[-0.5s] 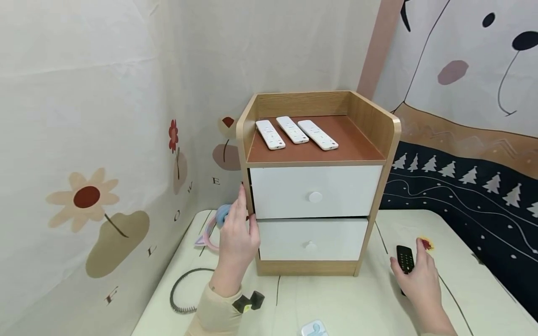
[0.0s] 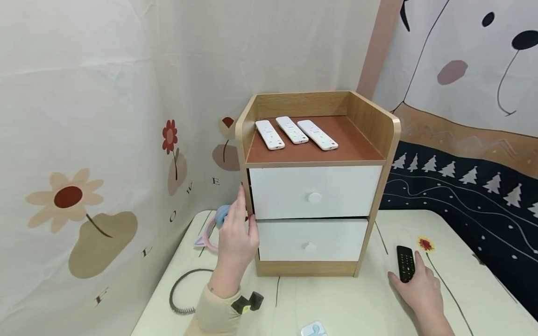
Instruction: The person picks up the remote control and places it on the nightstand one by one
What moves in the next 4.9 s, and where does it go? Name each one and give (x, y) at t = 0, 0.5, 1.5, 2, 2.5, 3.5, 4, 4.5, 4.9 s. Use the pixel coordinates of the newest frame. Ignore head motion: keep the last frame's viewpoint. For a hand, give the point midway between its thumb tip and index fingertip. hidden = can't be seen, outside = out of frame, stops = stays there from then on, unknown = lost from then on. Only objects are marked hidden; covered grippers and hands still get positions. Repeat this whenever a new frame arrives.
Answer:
black remote control: (406, 263) (406, 263) (406, 253) (405, 223) (414, 181) (427, 109) (389, 120) (361, 137) (353, 141)
right hand: (400, 265) (402, 269) (400, 262) (399, 232) (409, 192) (422, 125) (385, 138) (359, 151) (351, 154)

